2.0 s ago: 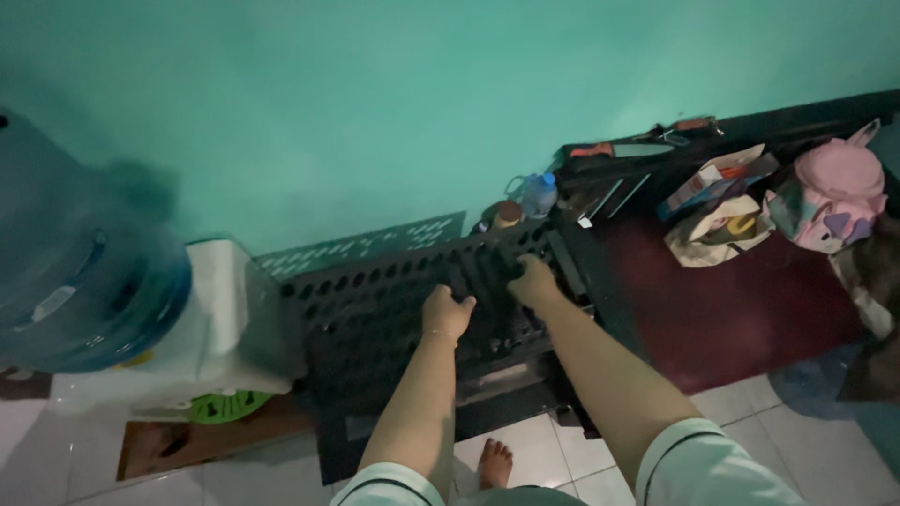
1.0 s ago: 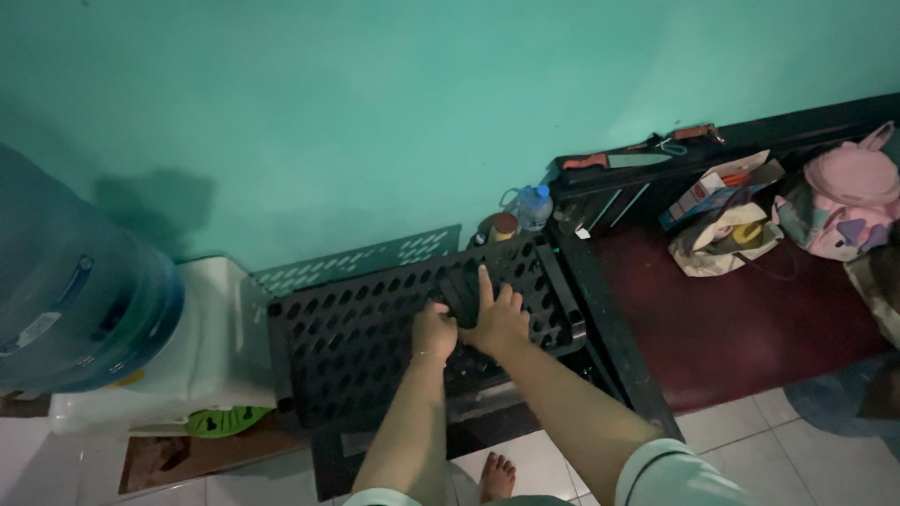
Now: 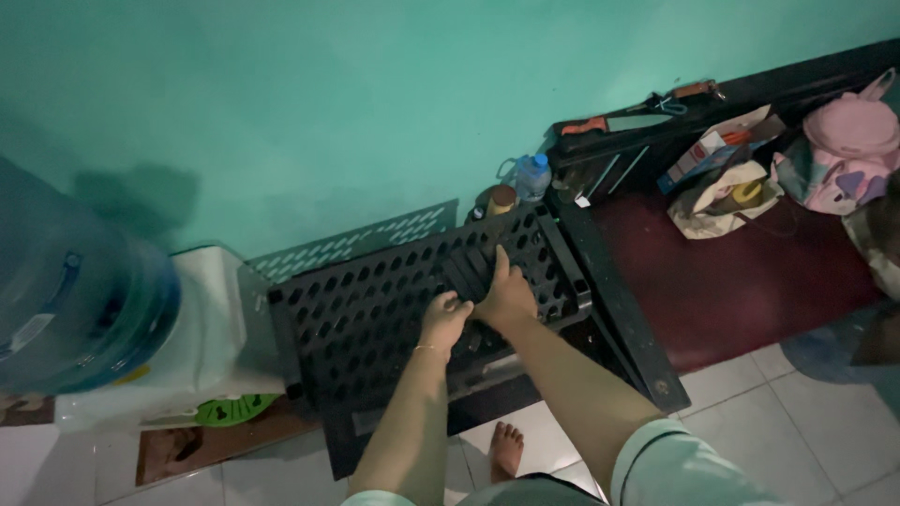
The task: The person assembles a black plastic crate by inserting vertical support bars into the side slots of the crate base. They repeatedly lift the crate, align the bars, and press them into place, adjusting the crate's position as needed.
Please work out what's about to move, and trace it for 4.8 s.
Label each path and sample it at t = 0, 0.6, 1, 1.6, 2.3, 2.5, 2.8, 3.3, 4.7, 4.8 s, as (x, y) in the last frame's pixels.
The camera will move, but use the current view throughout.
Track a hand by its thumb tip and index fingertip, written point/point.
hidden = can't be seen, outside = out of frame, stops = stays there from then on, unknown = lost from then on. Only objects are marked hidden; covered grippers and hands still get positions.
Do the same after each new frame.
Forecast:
bundle of black support bars: (470, 277) (499, 268) (561, 283) (615, 358) (604, 379) (605, 381) (583, 383) (553, 364) stops
left hand: (468, 305)/(453, 295) (488, 299)/(481, 278) (549, 327)/(541, 287) (575, 361)/(581, 327) (549, 358)/(566, 332) (538, 342)/(559, 312) (546, 335)/(554, 305) (551, 372)/(541, 365) (550, 362)/(531, 361) (552, 363)/(531, 358)
right hand: (470, 314)/(504, 247) (487, 291)/(519, 256) (546, 300)/(570, 273) (602, 345)/(632, 335) (587, 370)/(614, 364) (592, 375)/(623, 369) (565, 384)/(598, 369) (548, 377)/(572, 356) (547, 371)/(570, 350) (557, 361)/(570, 347)

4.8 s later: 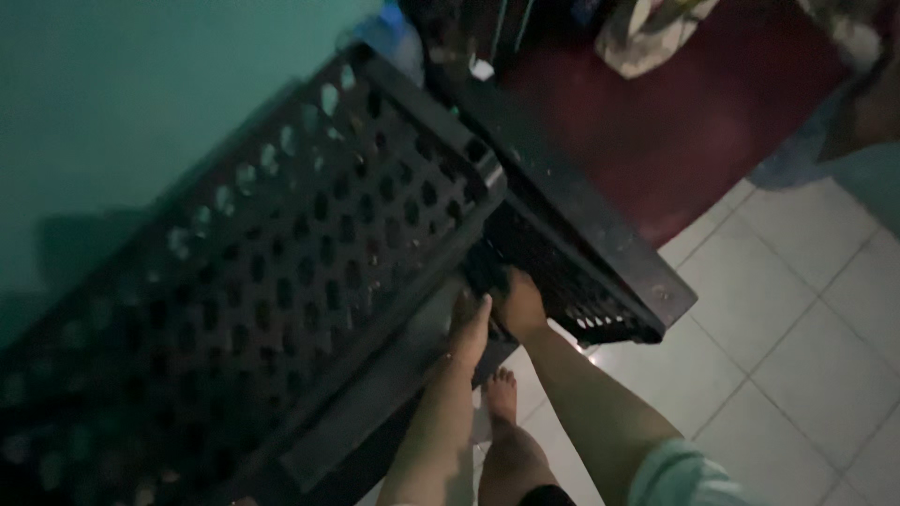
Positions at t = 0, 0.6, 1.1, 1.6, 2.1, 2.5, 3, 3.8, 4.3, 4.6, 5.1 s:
black perforated crate panel: (253, 302) (246, 277) (257, 282) (281, 294) (285, 322) (284, 338) (289, 338) (269, 319) (267, 318) (272, 304) (276, 296)
bundle of black support bars: (489, 288) (489, 331) stops
left hand: (484, 298)/(461, 293) (448, 244)/(433, 210) (355, 269)/(319, 220) (338, 296)/(326, 265) (377, 179)/(339, 135) (416, 111)/(379, 83) (429, 106)/(385, 80) (514, 197)/(478, 175) (525, 217)/(483, 172) (516, 202)/(475, 170) (431, 234)/(402, 182)
right hand: (493, 288)/(507, 264) (448, 171)/(449, 117) (413, 176)/(410, 102) (430, 170)/(447, 135) (438, 114)/(426, 108) (422, 131)/(399, 108) (428, 131)/(413, 119) (506, 238)/(477, 217) (499, 220)/(483, 211) (493, 216)/(480, 207) (499, 166)/(474, 147)

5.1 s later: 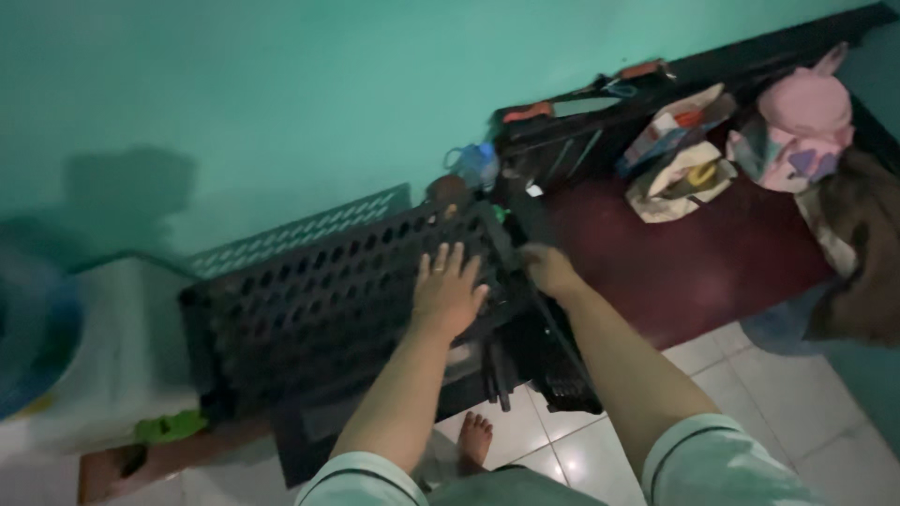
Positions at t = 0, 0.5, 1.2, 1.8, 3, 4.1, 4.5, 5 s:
left hand: (484, 287)/(474, 255) (271, 316)/(243, 299) (205, 326)/(178, 323) (166, 311)/(185, 306) (184, 307)/(201, 320) (229, 420)/(243, 386) (239, 435)/(246, 410) (233, 436)/(241, 416)
right hand: (529, 263)/(516, 248) (326, 280)/(305, 259) (198, 327)/(185, 287) (198, 304)/(202, 291) (194, 301)/(225, 295) (173, 387)/(185, 377) (178, 457)/(199, 427) (172, 451)/(181, 426)

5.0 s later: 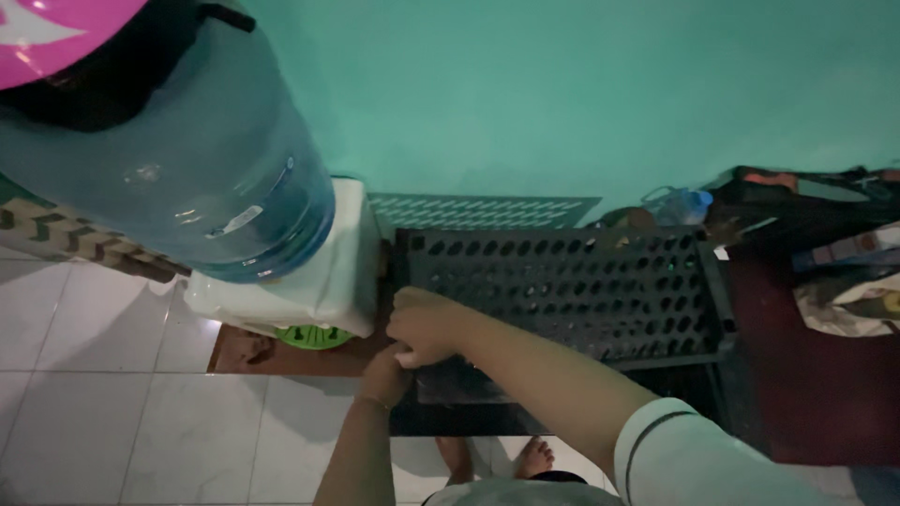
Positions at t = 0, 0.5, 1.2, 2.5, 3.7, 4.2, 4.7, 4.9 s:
black perforated crate panel: (562, 298) (568, 302) (578, 305) (573, 277) (783, 304) (885, 360) outside outside
left hand: (406, 363)/(413, 347) (394, 314)/(411, 311) (541, 307)/(518, 259) (605, 354)/(646, 292) (782, 418)/(833, 354) outside outside outside
right hand: (404, 361)/(410, 341) (426, 351)/(420, 333) (710, 287)/(741, 254) (727, 270)/(750, 256) outside outside outside outside

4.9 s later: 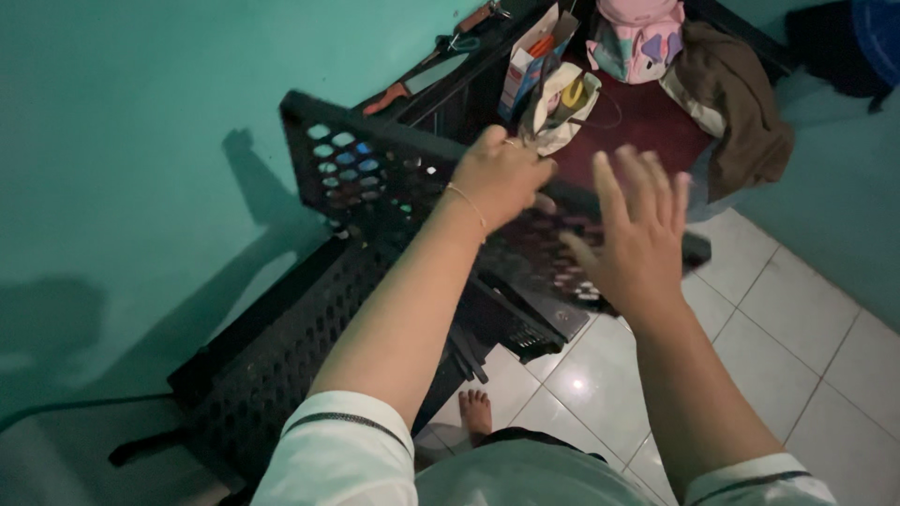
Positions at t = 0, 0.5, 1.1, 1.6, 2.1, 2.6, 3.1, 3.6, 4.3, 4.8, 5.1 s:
black perforated crate panel: (485, 208) (536, 223) (508, 275) (451, 264) (447, 257) (446, 259) (440, 256) (451, 264) (423, 253) stops
left hand: (546, 198)/(538, 178) (556, 224)/(561, 200) (498, 265)/(500, 247) (447, 264)/(451, 249) (447, 255)/(446, 241) (447, 257)/(450, 228) (413, 291)/(408, 254) (420, 291)/(416, 256) (421, 290)/(408, 252) (393, 301)/(380, 268) (381, 277)/(370, 252)
right hand: (571, 249)/(603, 167) (570, 240)/(587, 222) (523, 281)/(530, 266) (470, 280)/(477, 262) (471, 279)/(472, 254) (470, 285)/(474, 251) (466, 274)/(471, 249) (469, 289)/(475, 267) (437, 282)/(432, 244) (396, 228)/(392, 197) (377, 224)/(370, 190)

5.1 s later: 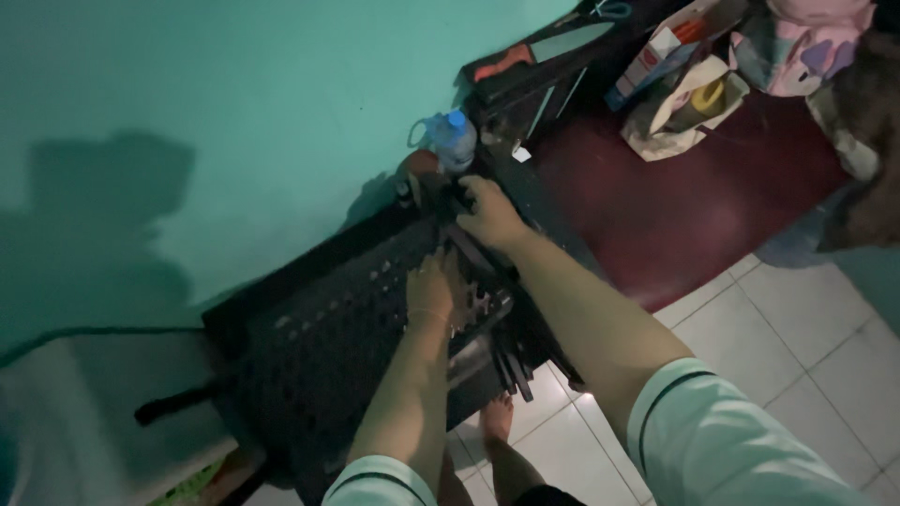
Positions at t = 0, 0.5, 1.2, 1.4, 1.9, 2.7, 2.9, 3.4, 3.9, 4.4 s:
black support bar: (460, 197) (446, 200) (443, 205) (443, 145) (491, 164) (518, 260) (515, 258) (515, 252) (542, 171) (531, 211)
black support bar: hidden hidden hidden hidden (500, 282) (498, 268) (496, 272) (496, 264) (511, 188) (506, 239)
left hand: (445, 272)/(440, 241) (448, 254)/(445, 219) (447, 276)/(450, 230) (451, 277)/(449, 224) (437, 280)/(445, 228) (471, 295)/(473, 266) (470, 298)/(475, 266) (472, 320)/(476, 268) (473, 331)/(473, 275) (482, 253)/(479, 235)
right hand: (459, 217)/(461, 177) (440, 215)/(438, 193) (435, 217)/(434, 199) (420, 153)/(430, 128) (477, 180)/(483, 144) (496, 282)/(487, 259) (498, 283)/(489, 261) (501, 274)/(492, 251) (519, 207)/(512, 176) (503, 221)/(507, 197)

